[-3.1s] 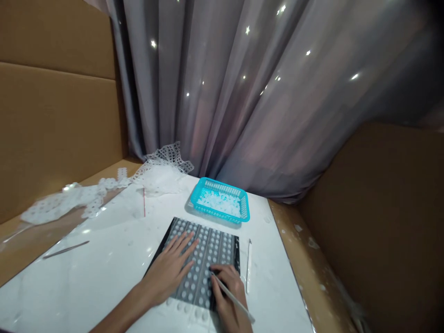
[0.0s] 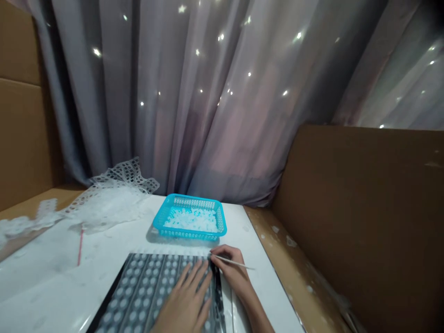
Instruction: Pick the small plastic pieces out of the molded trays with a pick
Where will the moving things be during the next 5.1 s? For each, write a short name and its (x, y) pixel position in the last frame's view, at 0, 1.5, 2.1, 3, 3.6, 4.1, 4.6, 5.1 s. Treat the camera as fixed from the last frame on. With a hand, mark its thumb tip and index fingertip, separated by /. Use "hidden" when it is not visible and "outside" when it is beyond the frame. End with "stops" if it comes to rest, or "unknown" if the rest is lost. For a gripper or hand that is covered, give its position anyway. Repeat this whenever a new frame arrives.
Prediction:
thin silver metal pick: (234, 263) (225, 261) (222, 262) (228, 259) (224, 269) (229, 263) (226, 273) (230, 260)
left hand: (211, 298)/(217, 271) (211, 302)/(213, 274) (211, 303)/(212, 274) (208, 298)/(211, 272) (210, 300)/(211, 274) stops
right hand: (212, 254)/(212, 256) (207, 255)/(208, 260) (207, 253)/(204, 256) (207, 258)/(208, 263) (207, 259)/(204, 262) (208, 264)/(209, 269) (208, 267)/(206, 273) (210, 258)/(210, 264)

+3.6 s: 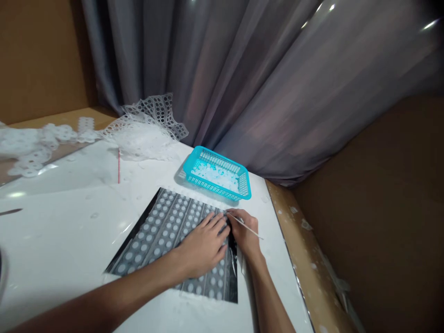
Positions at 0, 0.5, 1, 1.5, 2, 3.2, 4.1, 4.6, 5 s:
thin silver metal pick: (246, 227) (254, 224) (248, 230) (255, 222) (251, 227) (256, 228) (247, 242) (256, 230) (257, 255)
left hand: (230, 245)/(232, 226) (228, 242)/(233, 226) (226, 241)/(231, 228) (225, 242)/(231, 228) (224, 241)/(230, 234) (225, 243)/(227, 241) (225, 249)/(223, 249) (224, 252)/(223, 250) (220, 265)/(227, 243)
right hand: (230, 213)/(226, 215) (232, 218)/(232, 222) (230, 220)/(227, 224) (235, 214)/(233, 218) (231, 225)/(232, 228) (233, 227)/(234, 232) (230, 232)/(226, 237) (234, 222)/(233, 227) (232, 240)/(231, 243)

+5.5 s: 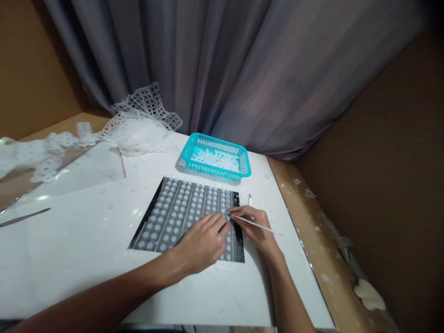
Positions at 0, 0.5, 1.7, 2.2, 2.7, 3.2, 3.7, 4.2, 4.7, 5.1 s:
right hand: (233, 215)/(233, 218) (231, 212)/(228, 215) (233, 210)/(231, 214) (233, 218)/(234, 221) (232, 220)/(233, 222) (233, 221)/(232, 227) (233, 220)/(233, 225) (233, 220)/(233, 225) (232, 220)/(230, 225) (231, 215)/(230, 219)

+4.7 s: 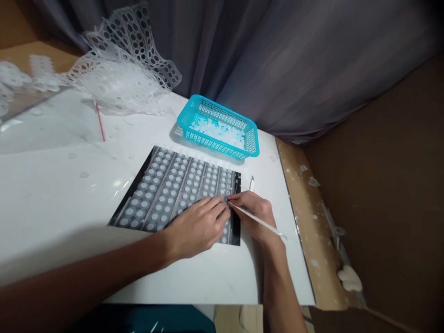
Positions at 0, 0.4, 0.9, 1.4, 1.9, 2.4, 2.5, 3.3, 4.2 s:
thin silver metal pick: (257, 220) (262, 210) (264, 212) (263, 215) (261, 211) (262, 222) (264, 226) (257, 231) (256, 228)
left hand: (224, 225)/(230, 210) (223, 226)/(229, 211) (223, 224)/(230, 211) (222, 223)/(230, 213) (222, 220)/(228, 212) (221, 218)/(227, 213) (221, 217)/(228, 213) (221, 216)/(228, 220) (217, 214)/(227, 215)
right hand: (233, 203)/(230, 208) (232, 198)/(231, 202) (235, 208)/(236, 213) (233, 209)/(233, 214) (232, 204)/(233, 209) (234, 210)/(235, 214) (233, 211)/(233, 214) (234, 213)/(233, 217) (230, 217)/(230, 221)

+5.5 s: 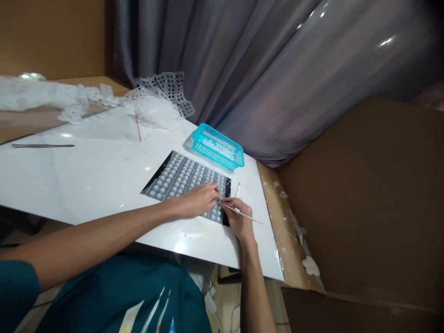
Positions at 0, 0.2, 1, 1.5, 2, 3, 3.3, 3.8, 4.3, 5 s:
thin silver metal pick: (241, 214) (240, 216) (248, 207) (244, 216) (249, 214) (245, 217) (247, 218) (240, 224) (245, 223) (240, 223)
left hand: (215, 199)/(220, 204) (213, 200)/(220, 205) (214, 200)/(220, 203) (216, 200)/(221, 202) (216, 201)/(219, 204) (216, 202)/(221, 204) (216, 201)/(222, 204) (216, 202)/(220, 205) (219, 205)/(221, 204) (220, 208)/(221, 204)

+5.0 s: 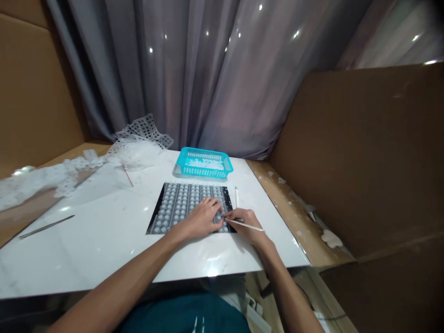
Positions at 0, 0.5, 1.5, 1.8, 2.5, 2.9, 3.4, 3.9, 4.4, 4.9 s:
thin silver metal pick: (245, 225) (247, 213) (251, 223) (252, 223) (250, 227) (240, 238) (250, 226) (253, 233) (251, 237) (252, 232)
left hand: (223, 219)/(222, 214) (223, 219)/(222, 212) (227, 247)/(230, 230) (224, 245)/(229, 229) (224, 246)/(228, 230) (222, 244)/(227, 232) (222, 244)/(228, 229) stops
right hand: (228, 218)/(227, 223) (228, 210)/(228, 214) (229, 224)/(230, 226) (229, 223)/(230, 226) (229, 224)/(229, 229) (227, 226)/(224, 231) (230, 218)/(227, 219) (230, 229)/(231, 232) (230, 231)/(229, 235) (228, 226)/(227, 229)

